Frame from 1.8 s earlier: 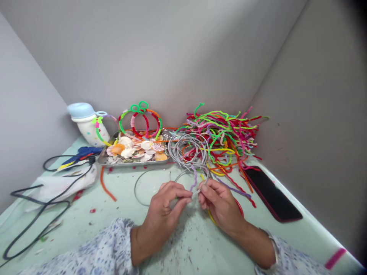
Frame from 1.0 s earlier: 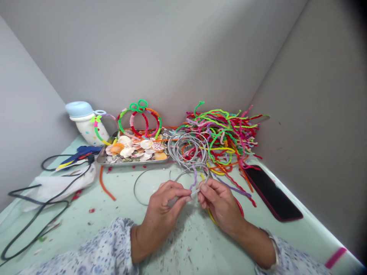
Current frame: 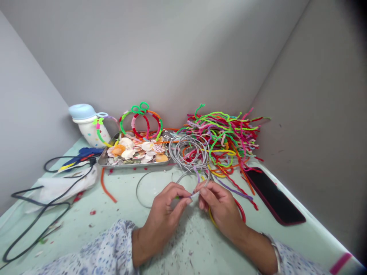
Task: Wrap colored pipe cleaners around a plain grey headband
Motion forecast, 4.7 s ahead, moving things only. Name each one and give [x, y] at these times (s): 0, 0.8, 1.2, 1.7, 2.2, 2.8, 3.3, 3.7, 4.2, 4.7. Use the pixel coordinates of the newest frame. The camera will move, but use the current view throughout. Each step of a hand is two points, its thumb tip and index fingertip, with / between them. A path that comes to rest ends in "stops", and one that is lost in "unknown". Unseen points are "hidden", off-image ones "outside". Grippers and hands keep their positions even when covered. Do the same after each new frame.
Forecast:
left hand: [189, 198]/[192, 200] [184, 190]/[186, 191] [188, 195]/[190, 201] [191, 198]/[193, 206] [190, 196]/[192, 205] [192, 197]/[196, 210] [191, 205]/[189, 206] [188, 200]/[187, 205] stops
right hand: [200, 187]/[197, 195] [200, 188]/[193, 191] [198, 188]/[200, 202] stops

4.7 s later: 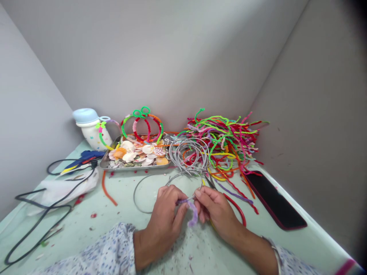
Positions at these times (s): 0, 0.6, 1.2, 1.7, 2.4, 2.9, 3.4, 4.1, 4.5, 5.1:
left hand: [186, 202]/[187, 207] [187, 202]/[185, 209] [188, 201]/[187, 210] [187, 200]/[186, 207] [190, 202]/[185, 209] [190, 201]/[187, 206] [186, 202]/[189, 202] [188, 201]/[193, 197] stops

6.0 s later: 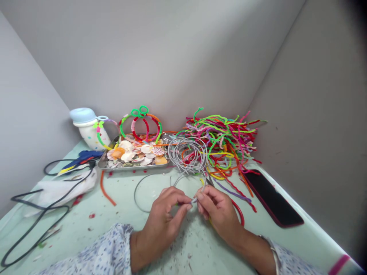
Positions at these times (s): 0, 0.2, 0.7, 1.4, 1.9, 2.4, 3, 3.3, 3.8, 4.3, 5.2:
left hand: [189, 204]/[192, 206] [188, 203]/[190, 207] [188, 201]/[189, 206] [188, 200]/[189, 208] [186, 207]/[187, 209] [186, 201]/[189, 209] [185, 207]/[187, 209] [184, 202]/[186, 206] [184, 201]/[186, 205] [186, 202]/[185, 208] [186, 197]/[187, 196]
right hand: [197, 192]/[201, 207] [196, 193]/[200, 206] [202, 183]/[202, 191] [201, 181]/[202, 188] [201, 184]/[199, 180] [200, 184]/[199, 180] [200, 184]/[198, 182] [200, 184]/[197, 182] [200, 184]/[198, 184] [200, 185]/[198, 186] [196, 188]/[195, 185]

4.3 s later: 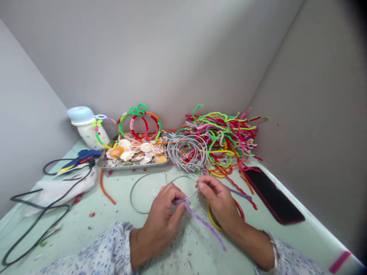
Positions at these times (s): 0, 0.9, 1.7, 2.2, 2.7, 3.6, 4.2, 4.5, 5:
left hand: [185, 201]/[185, 206] [186, 195]/[187, 195] [185, 197]/[190, 200] [185, 195]/[190, 200] [185, 198]/[188, 203] [187, 197]/[188, 204] [184, 197]/[187, 201] [183, 197]/[185, 196] [182, 196]/[186, 197]
right hand: [199, 183]/[198, 184] [195, 187]/[194, 184] [192, 194]/[191, 196] [191, 192]/[190, 191] [188, 191]/[189, 197] [189, 190]/[191, 196] [191, 193]/[191, 190] [193, 190]/[194, 191] [195, 190]/[192, 194]

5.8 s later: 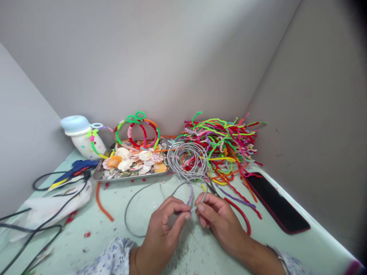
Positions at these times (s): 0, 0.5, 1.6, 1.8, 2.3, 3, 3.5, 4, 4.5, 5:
right hand: [197, 203]/[196, 209] [197, 202]/[196, 210] [202, 193]/[201, 202] [201, 194]/[202, 201] [200, 194]/[200, 201] [199, 194]/[199, 204] [198, 196]/[198, 207] [191, 211]/[187, 212] [191, 210]/[192, 215] [192, 211]/[196, 217]

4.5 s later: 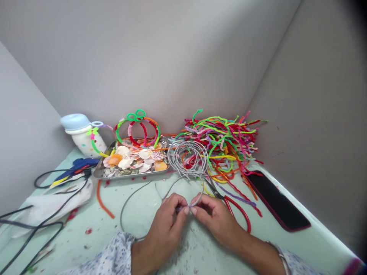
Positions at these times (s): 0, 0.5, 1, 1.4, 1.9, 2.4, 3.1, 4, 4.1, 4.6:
left hand: [188, 206]/[188, 212] [189, 207]/[189, 213] [189, 207]/[188, 211] [188, 207]/[190, 209] [188, 208]/[190, 203] [186, 204]/[190, 207] [187, 207]/[186, 201] [188, 210]/[185, 214] [187, 210]/[184, 216] [185, 213]/[185, 213]
right hand: [191, 207]/[192, 213] [193, 208]/[196, 214] [191, 208]/[195, 214] [191, 208]/[193, 214] [193, 207]/[197, 214] [196, 199]/[195, 212] [200, 194]/[204, 205] [206, 186]/[209, 193] stops

